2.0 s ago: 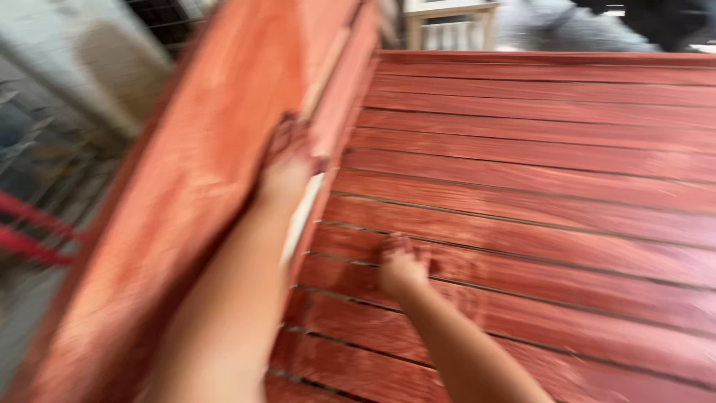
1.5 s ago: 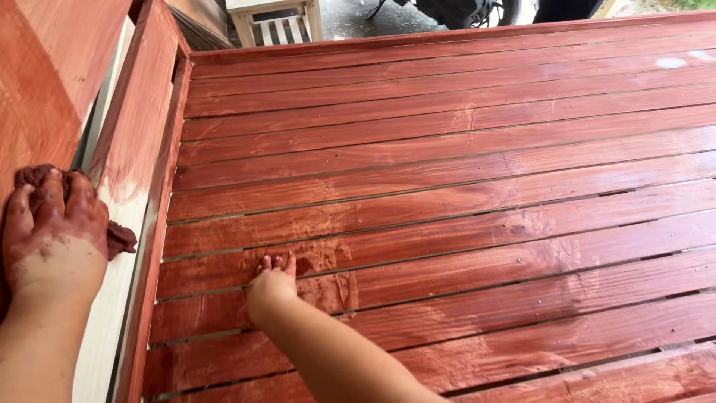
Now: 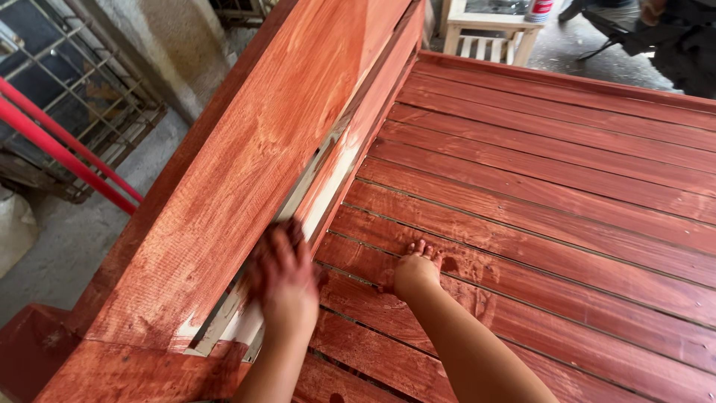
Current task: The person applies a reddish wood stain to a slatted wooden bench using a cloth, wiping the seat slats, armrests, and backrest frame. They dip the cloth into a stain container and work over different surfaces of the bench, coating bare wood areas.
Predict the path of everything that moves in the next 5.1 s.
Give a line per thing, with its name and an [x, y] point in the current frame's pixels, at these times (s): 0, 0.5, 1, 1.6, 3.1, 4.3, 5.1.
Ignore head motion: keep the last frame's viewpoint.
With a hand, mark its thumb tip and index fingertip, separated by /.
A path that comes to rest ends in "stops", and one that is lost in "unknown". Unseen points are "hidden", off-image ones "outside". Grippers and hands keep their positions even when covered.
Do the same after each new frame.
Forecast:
dark red stain-soaked cloth: [280, 260] [346, 131] [316, 181] [254, 285] [300, 248] [324, 260] [318, 289]
left hand: [304, 265]/[290, 235] [371, 129]/[350, 107] [339, 192]/[329, 174] [269, 320]/[262, 285] [299, 344]/[296, 323] [296, 341]/[306, 315] [309, 299]/[309, 271]
right hand: [377, 287]/[412, 243] [380, 296]/[416, 251] [402, 275]/[418, 240] [279, 337]/[276, 307] [289, 255]/[288, 242] [314, 251]/[313, 242] [377, 261]/[376, 259]

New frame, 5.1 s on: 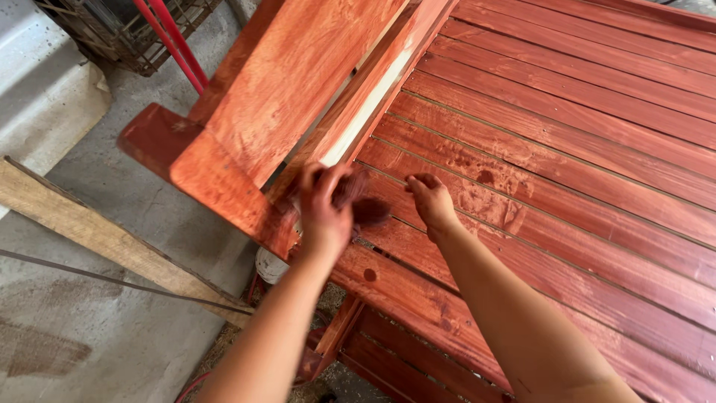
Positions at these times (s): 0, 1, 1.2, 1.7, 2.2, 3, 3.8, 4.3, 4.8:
dark red stain-soaked cloth: [349, 196] [390, 128] stops
left hand: [344, 198]/[347, 169] [420, 62]/[423, 34] [408, 71]/[421, 53] [359, 156]/[357, 133] [307, 239]/[309, 212] [293, 232]/[312, 200] [382, 120]/[390, 91] [394, 82]/[399, 56] [333, 213]/[327, 184]
right hand: [409, 176]/[407, 177] [429, 188]/[446, 161] [428, 191]/[447, 165] [432, 189]/[438, 160] [325, 225]/[323, 192] [327, 209]/[336, 186] [426, 188]/[443, 162] [424, 190]/[441, 167] [423, 184]/[440, 160]

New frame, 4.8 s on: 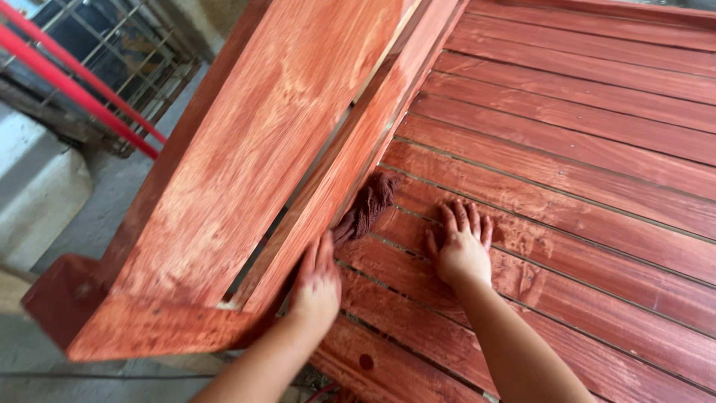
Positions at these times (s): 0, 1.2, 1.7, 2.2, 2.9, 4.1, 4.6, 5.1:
dark red stain-soaked cloth: [367, 207] [413, 127] [374, 205] [350, 245] [371, 225] [343, 272] [345, 260] [340, 283]
left hand: [333, 270]/[325, 239] [411, 128]/[396, 105] [353, 226]/[341, 206] [334, 306]/[314, 275] [337, 333]/[337, 323] [326, 343]/[316, 325] [330, 340]/[313, 315] [286, 358]/[284, 349]
right hand: [428, 232]/[446, 204] [434, 247]/[453, 215] [438, 231]/[455, 203] [335, 291]/[322, 265] [381, 202]/[375, 219] [353, 321]/[344, 317] [325, 305]/[316, 295] [313, 337]/[314, 306]

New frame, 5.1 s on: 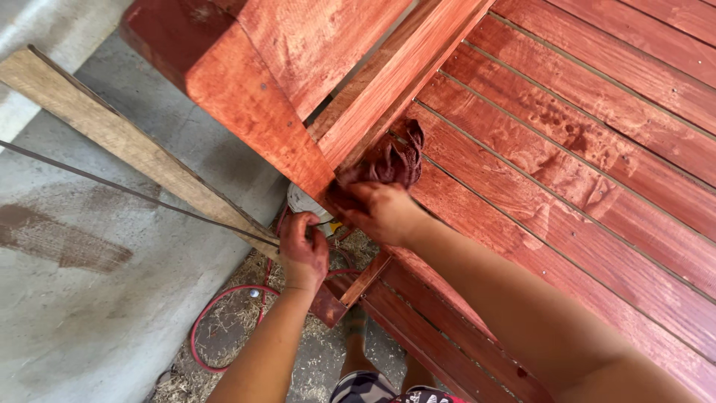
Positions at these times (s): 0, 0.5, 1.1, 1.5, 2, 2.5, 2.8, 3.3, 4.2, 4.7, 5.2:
dark red stain-soaked cloth: [386, 168] [410, 182] [398, 104] [401, 113] [392, 134] [282, 179] [258, 184] [281, 27] [394, 42] [370, 167] [371, 185]
left hand: [315, 231]/[315, 221] [348, 215]/[346, 208] [315, 173]/[291, 151] [336, 148]/[287, 88] [327, 134]/[328, 94] [259, 197]/[311, 171] [230, 157]/[255, 149] [245, 1]/outside [379, 8]/[430, 25] [393, 133]/[414, 150] [387, 164]/[398, 181]
right hand: [349, 214]/[352, 187] [380, 227]/[387, 205] [367, 125]/[349, 92] [382, 129]/[367, 100] [397, 138]/[395, 102] [283, 178]/[280, 163] [260, 184]/[264, 167] [338, 150]/[383, 155] [385, 154]/[433, 176] [412, 197]/[458, 204] [421, 230]/[460, 231]

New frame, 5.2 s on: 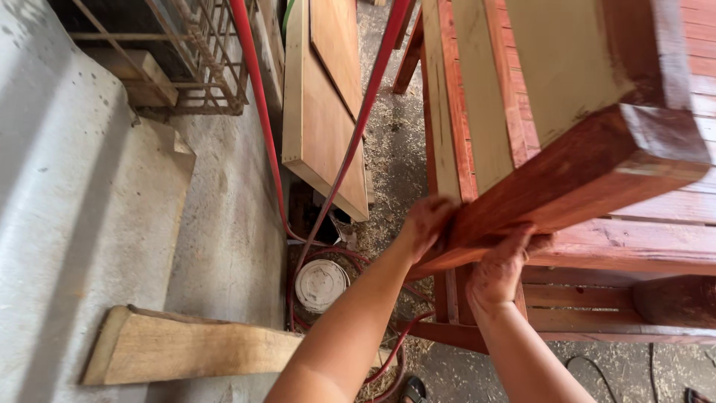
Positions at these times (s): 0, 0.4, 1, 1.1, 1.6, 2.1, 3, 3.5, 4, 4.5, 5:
dark red stain-soaked cloth: [445, 227] [467, 209] [419, 241] [422, 233] [385, 256] [374, 246] hidden hidden hidden [368, 249] [408, 150]
left hand: [454, 202]/[463, 211] [469, 190]/[476, 194] [429, 222]/[430, 232] [430, 217]/[431, 227] [406, 234]/[408, 248] [409, 223]/[406, 239] [358, 213]/[364, 223] [358, 207]/[366, 214] [370, 221]/[377, 228] [384, 218]/[394, 227] [426, 140]/[422, 131]
right hand: [527, 230]/[534, 215] [527, 248]/[529, 235] [498, 270]/[469, 258] [496, 272]/[463, 259] [466, 282]/[442, 269] [450, 287]/[424, 272] [431, 295]/[403, 283] [431, 293]/[405, 280] [430, 275]/[416, 262] [443, 269]/[426, 254] [490, 217]/[457, 205]

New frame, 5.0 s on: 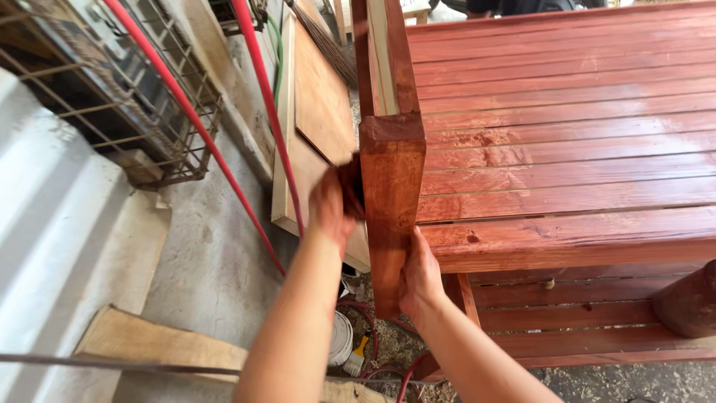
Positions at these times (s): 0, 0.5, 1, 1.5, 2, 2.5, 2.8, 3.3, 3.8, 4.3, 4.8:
dark red stain-soaked cloth: [350, 188] [398, 94] [499, 209] [540, 237] [658, 255] outside outside [715, 322] [704, 331] [692, 337] hidden
left hand: [361, 178]/[360, 172] [419, 125]/[413, 105] [516, 219]/[515, 183] [522, 223]/[523, 216] [644, 215]/[631, 234] outside outside outside [692, 312]/[675, 307] outside/[692, 313] [688, 330]/[662, 338]
right hand: [416, 228]/[392, 224] [419, 207]/[385, 205] [518, 193]/[480, 181] [583, 226]/[567, 226] [705, 241]/[673, 236] outside outside outside outside/[700, 300] [684, 331]/[669, 331] [651, 337]/[657, 339]

